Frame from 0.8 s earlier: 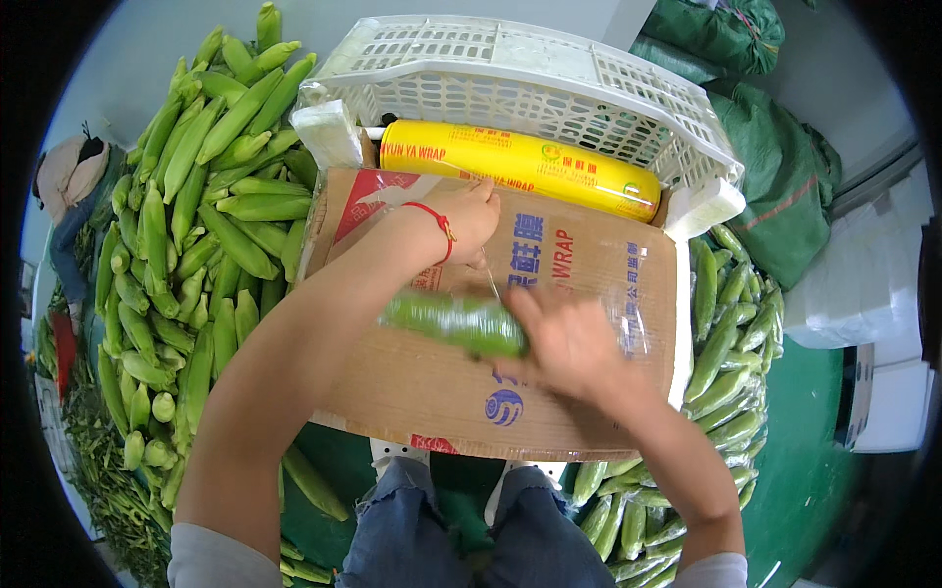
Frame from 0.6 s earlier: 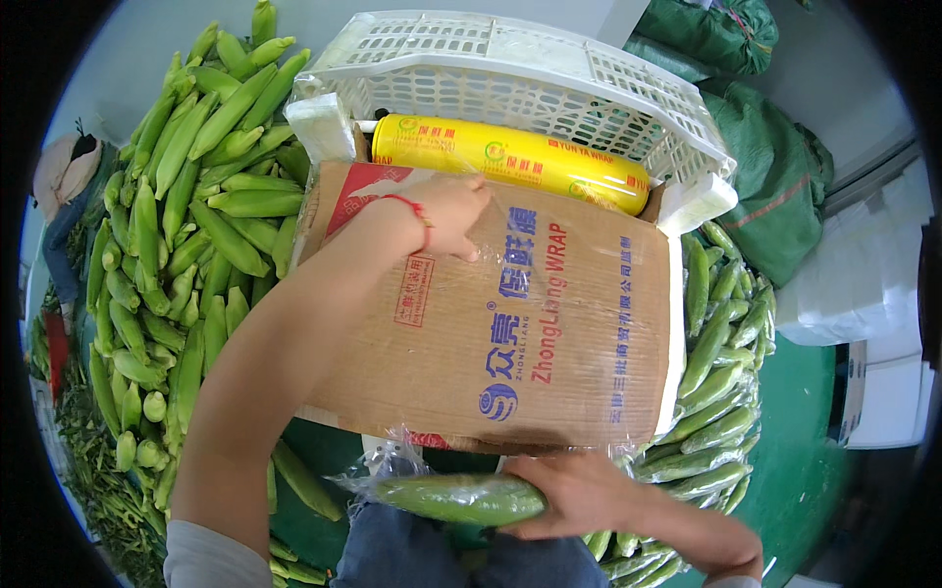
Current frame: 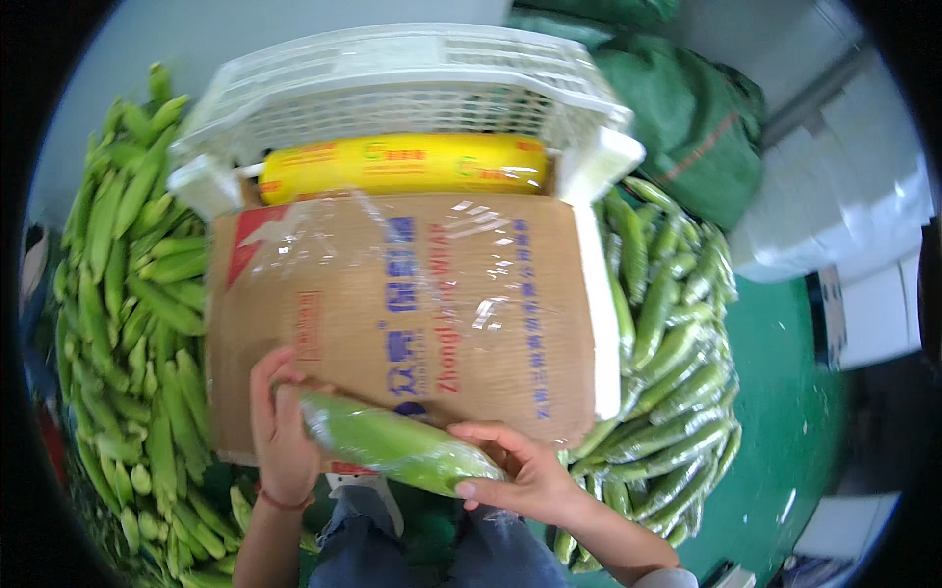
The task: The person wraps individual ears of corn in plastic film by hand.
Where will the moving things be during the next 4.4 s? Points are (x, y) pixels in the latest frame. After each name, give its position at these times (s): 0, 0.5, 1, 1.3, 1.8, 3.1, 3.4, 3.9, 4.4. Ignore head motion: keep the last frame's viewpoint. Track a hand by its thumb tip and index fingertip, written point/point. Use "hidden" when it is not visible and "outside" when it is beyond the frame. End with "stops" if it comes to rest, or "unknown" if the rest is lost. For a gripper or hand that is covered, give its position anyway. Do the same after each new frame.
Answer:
green ear of corn: (397, 445) (612, 399) hidden hidden hidden hidden hidden hidden hidden
green ear of corn: hidden hidden hidden hidden hidden (204, 333) (340, 403) (384, 376) (400, 398)
clear plastic film sheet: (397, 243) (397, 243) (397, 243) (375, 252) (346, 262) (394, 346) (408, 335) (401, 303) (404, 297)
left hand: (291, 380)/(294, 352) (500, 518)/(519, 446) (290, 419)/(279, 365) (266, 257)/(266, 238) (223, 314)/(223, 311) (199, 350)/(199, 337) (294, 459)/(286, 411) (333, 462)/(305, 414) (366, 400)/(374, 372)
right hand: (467, 478)/(453, 433) (560, 450)/(553, 385) (584, 366)/(594, 328) (488, 294)/(493, 279) (468, 288)/(467, 258) (549, 444)/(551, 443) (550, 443)/(549, 439) (433, 389)/(445, 347) (414, 375)/(442, 369)

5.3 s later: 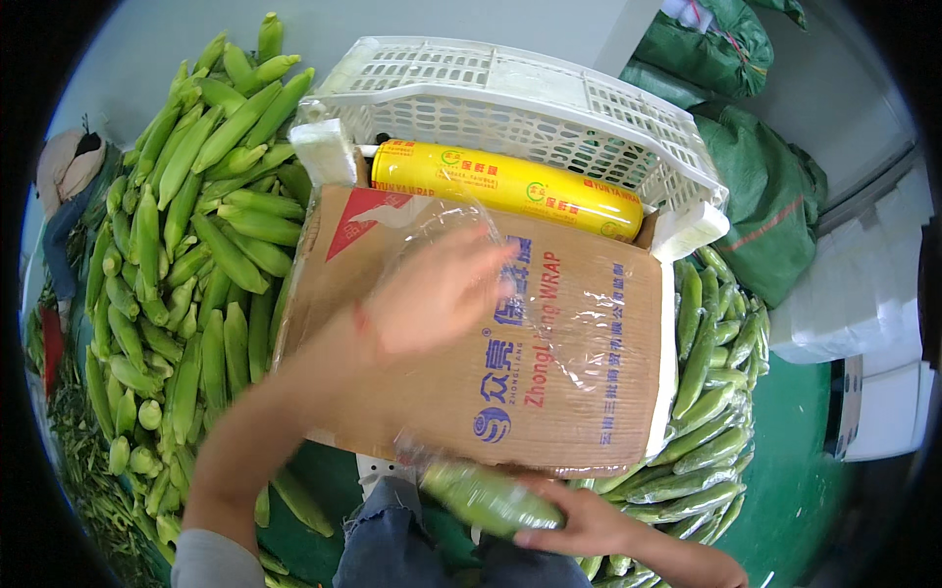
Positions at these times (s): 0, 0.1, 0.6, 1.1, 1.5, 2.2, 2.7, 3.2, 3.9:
green ear of corn: (490, 498) (550, 461) (483, 424) (639, 424) hidden hidden hidden hidden hidden
green ear of corn: (262, 503) (262, 503) (262, 503) hidden hidden hidden (257, 472) (467, 417) (454, 377)
yellow roll of plastic film: (506, 187) (506, 187) (506, 187) (506, 187) (506, 187) (497, 186) (487, 180) stops
clear plastic film sheet: (493, 265) (478, 271) (478, 271) (478, 271) (478, 271) (455, 364) (464, 361) (470, 337) (473, 299)
left hand: (495, 324)/(506, 271) (516, 403)/(537, 328) (374, 353)/(397, 349) (563, 501)/(598, 453) (381, 415)/(391, 363) (293, 427)/(291, 426) (267, 502)/(240, 480) (463, 459)/(500, 417) (404, 329)/(405, 326)
right hand: (519, 531)/(519, 476) (554, 467)/(512, 473) (533, 465)/(556, 423) (650, 424)/(630, 396) (660, 423)/(687, 391) (634, 451)/(633, 453) (595, 477)/(595, 478) (595, 493)/(599, 490) (505, 380)/(525, 356)

